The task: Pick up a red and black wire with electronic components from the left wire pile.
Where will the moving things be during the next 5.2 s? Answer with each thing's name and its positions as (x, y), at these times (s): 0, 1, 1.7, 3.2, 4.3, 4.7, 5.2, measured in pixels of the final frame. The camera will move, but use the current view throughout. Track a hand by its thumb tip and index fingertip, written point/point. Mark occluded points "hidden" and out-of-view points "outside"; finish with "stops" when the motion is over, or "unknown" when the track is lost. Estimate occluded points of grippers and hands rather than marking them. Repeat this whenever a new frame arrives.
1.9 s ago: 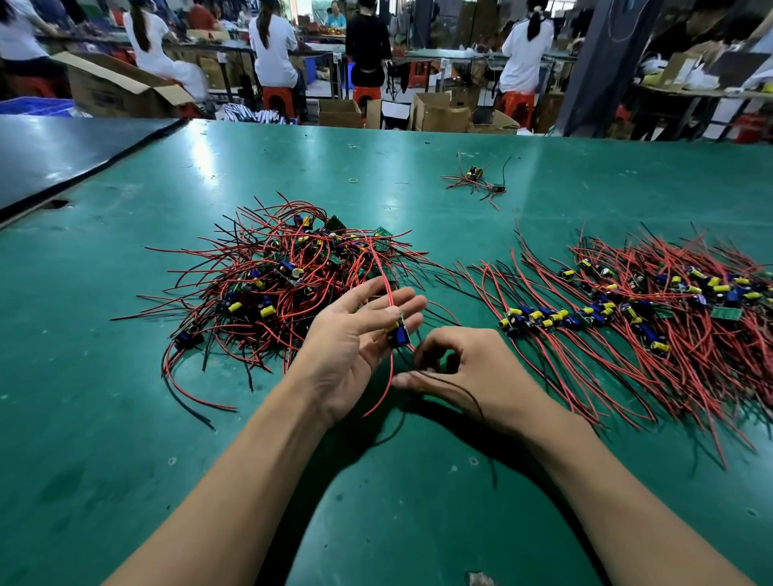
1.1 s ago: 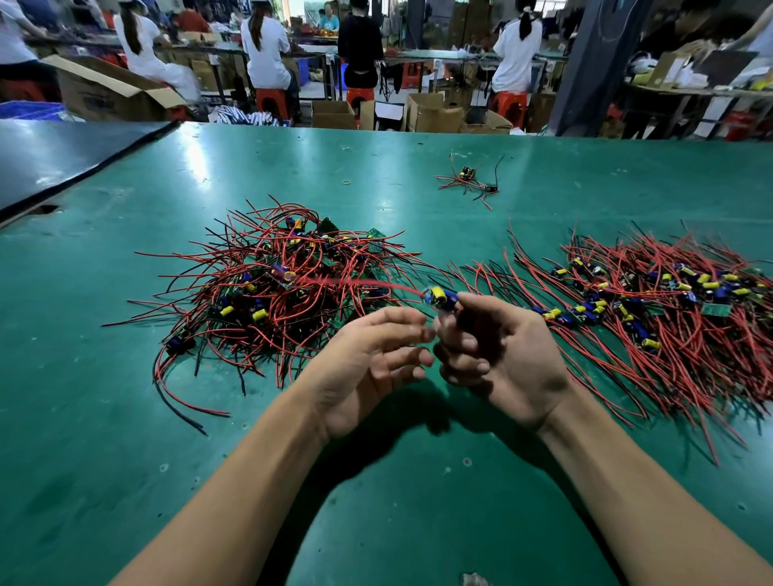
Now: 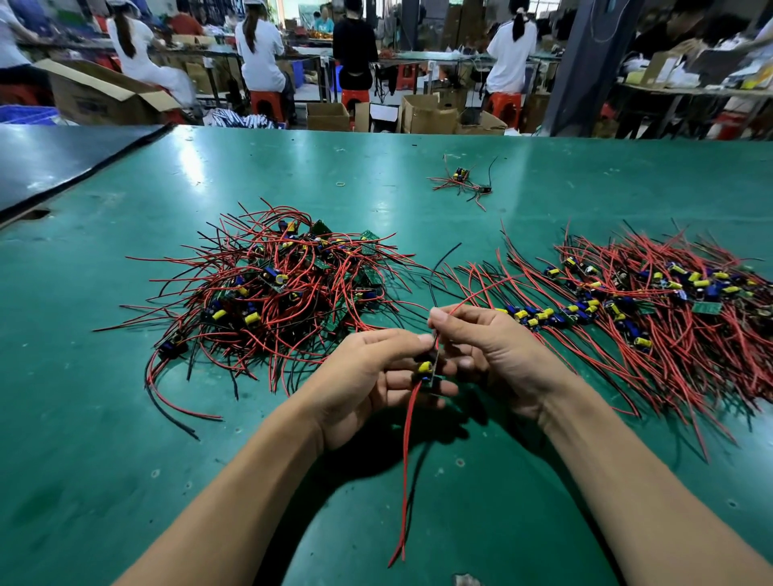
small circuit board with red and black wires: (428, 370) (415, 383) (398, 384) (398, 387) (392, 373) (396, 355) (409, 344)
left hand: (435, 348)/(446, 355) (433, 360)/(434, 363) (430, 346)/(418, 354) (430, 353)/(425, 358) (416, 319)/(421, 337) (349, 279)/(407, 303) (350, 282)/(400, 294)
right hand: (430, 320)/(432, 327) (438, 292)/(430, 323) (409, 310)/(403, 333) (422, 308)/(412, 337) (471, 271)/(445, 309) (415, 307)/(423, 319) (413, 331)/(426, 309)

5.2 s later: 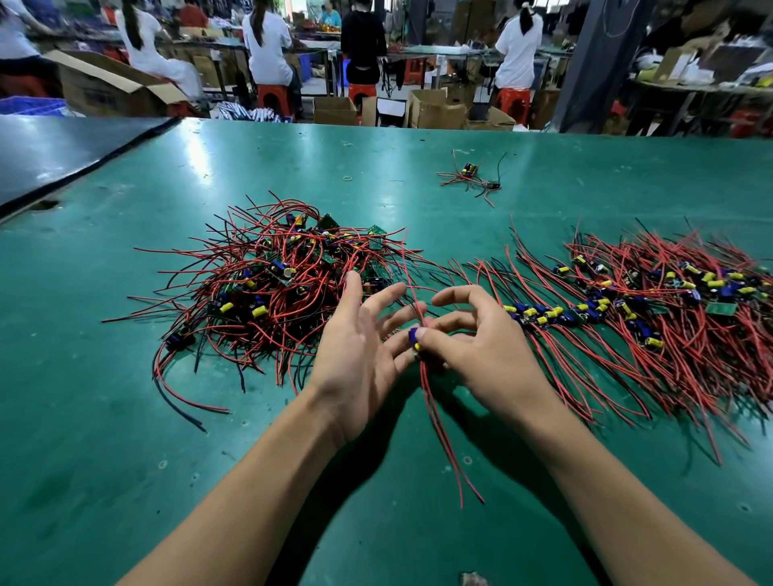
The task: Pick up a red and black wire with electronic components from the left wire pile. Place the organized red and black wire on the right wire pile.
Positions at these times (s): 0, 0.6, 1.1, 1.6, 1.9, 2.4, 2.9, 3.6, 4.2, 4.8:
small circuit board with red and black wires: (418, 340) hidden hidden hidden (499, 322) hidden hidden hidden hidden hidden
small circuit board with red and black wires: (377, 285) (377, 285) (377, 285) (381, 280) (384, 292) (436, 324) (453, 325) (440, 326) (453, 354) (440, 348)
left hand: (358, 276)/(408, 289) (401, 334)/(395, 317) (413, 347)/(422, 340) (383, 294)/(403, 324) (396, 309)/(406, 324) (462, 372)/(454, 383) (423, 312)/(439, 329) (443, 358)/(426, 333) (455, 342)/(459, 348) (443, 340)/(453, 333)
right hand: (421, 326)/(435, 305) (445, 323)/(445, 303) (440, 330)/(437, 320) (412, 340)/(407, 336) (396, 390)/(395, 389) (436, 301)/(424, 313) (458, 303)/(442, 295) (451, 290)/(437, 299) (466, 267)/(415, 309) (455, 287)/(448, 312)

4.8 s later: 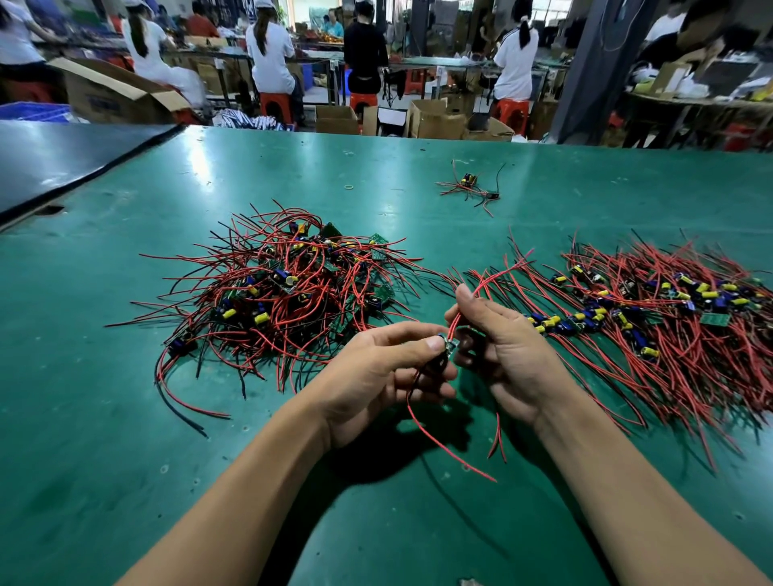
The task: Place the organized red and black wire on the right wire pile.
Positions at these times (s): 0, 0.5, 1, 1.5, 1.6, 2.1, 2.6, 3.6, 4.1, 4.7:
small circuit board with red and black wires: (440, 356) (423, 379) (427, 397) (425, 400) (424, 400) (418, 393) (421, 401) (418, 360) (400, 305) (416, 326)
left hand: (442, 349)/(452, 342) (437, 346)/(442, 354) (448, 365)/(444, 377) (444, 374)/(462, 373) (446, 365)/(455, 373) (444, 358)/(441, 370) (451, 364)/(443, 376) (425, 331)/(427, 330) (392, 292)/(409, 288) (414, 311)/(434, 336)
right hand: (455, 296)/(447, 321) (423, 317)/(425, 332) (452, 300)/(449, 331) (462, 289)/(469, 333) (460, 287)/(460, 333) (440, 311)/(439, 335) (465, 285)/(476, 318) (448, 305)/(443, 327) (394, 332)/(397, 344) (444, 314)/(442, 339)

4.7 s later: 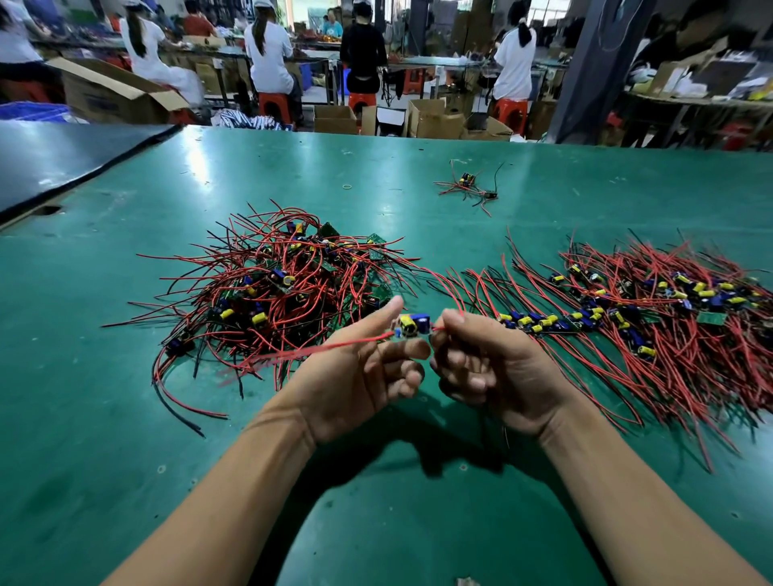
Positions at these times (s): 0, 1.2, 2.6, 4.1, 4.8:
small circuit board with red and black wires: (413, 325) (437, 369) (430, 400) (412, 395) (428, 405)
left hand: (412, 310)/(431, 335) (435, 348)/(453, 352) (449, 370)/(449, 383) (427, 359)/(438, 374) (446, 370)/(452, 385)
right hand: (441, 313)/(439, 338) (432, 318)/(420, 319) (455, 291)/(452, 335) (414, 335)/(406, 350) (455, 294)/(446, 321)

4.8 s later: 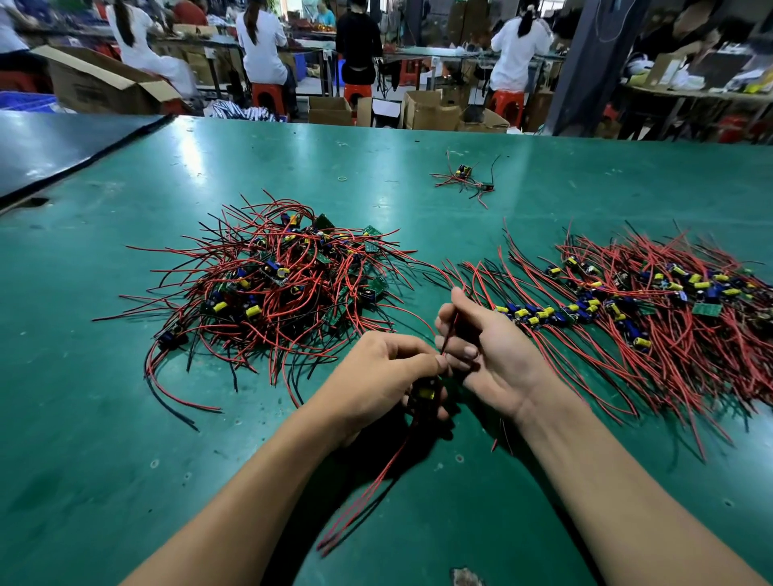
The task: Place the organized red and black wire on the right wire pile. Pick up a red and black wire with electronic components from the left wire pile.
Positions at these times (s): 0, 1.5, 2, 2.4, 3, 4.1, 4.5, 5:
small circuit board with red and black wires: (424, 396) (414, 398) (415, 413) (397, 418) (404, 412) (474, 329) hidden hidden
left hand: (442, 361)/(448, 377) (440, 357)/(443, 367) (438, 347)/(445, 357) (438, 352)/(440, 362) (438, 348)/(441, 356) (381, 311)/(394, 317) (396, 334)/(394, 305) (391, 320)/(398, 331)
right hand: (451, 285)/(442, 312) (461, 281)/(469, 313) (433, 290)/(416, 321) (441, 286)/(430, 314) (478, 264)/(442, 303) (476, 306)/(484, 292) (438, 317)/(443, 312) (421, 323)/(418, 324)

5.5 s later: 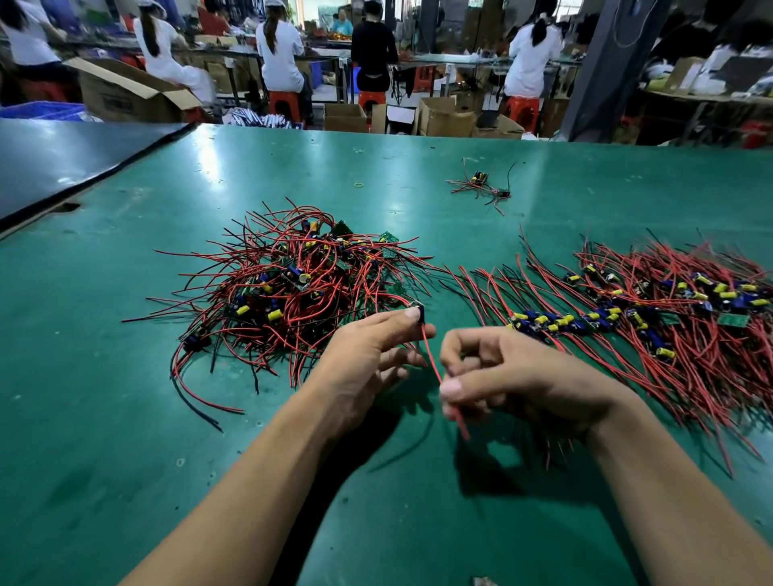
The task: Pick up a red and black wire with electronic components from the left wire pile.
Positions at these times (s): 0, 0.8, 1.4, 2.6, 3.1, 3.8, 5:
small circuit board with red and black wires: (417, 314) (457, 346) (449, 362) (431, 381) (437, 394) (445, 411) (430, 416)
left hand: (420, 313)/(425, 322) (457, 350)/(457, 342) (446, 345)/(453, 353) (445, 350)/(456, 360) (442, 347)/(443, 362) (452, 345)/(464, 349) (443, 342)/(451, 356)
right hand: (441, 389)/(461, 377) (453, 313)/(458, 324) (451, 317)/(453, 326) (450, 327)/(438, 325) (444, 325)/(444, 328) (458, 307)/(452, 318) (438, 323)/(435, 340)

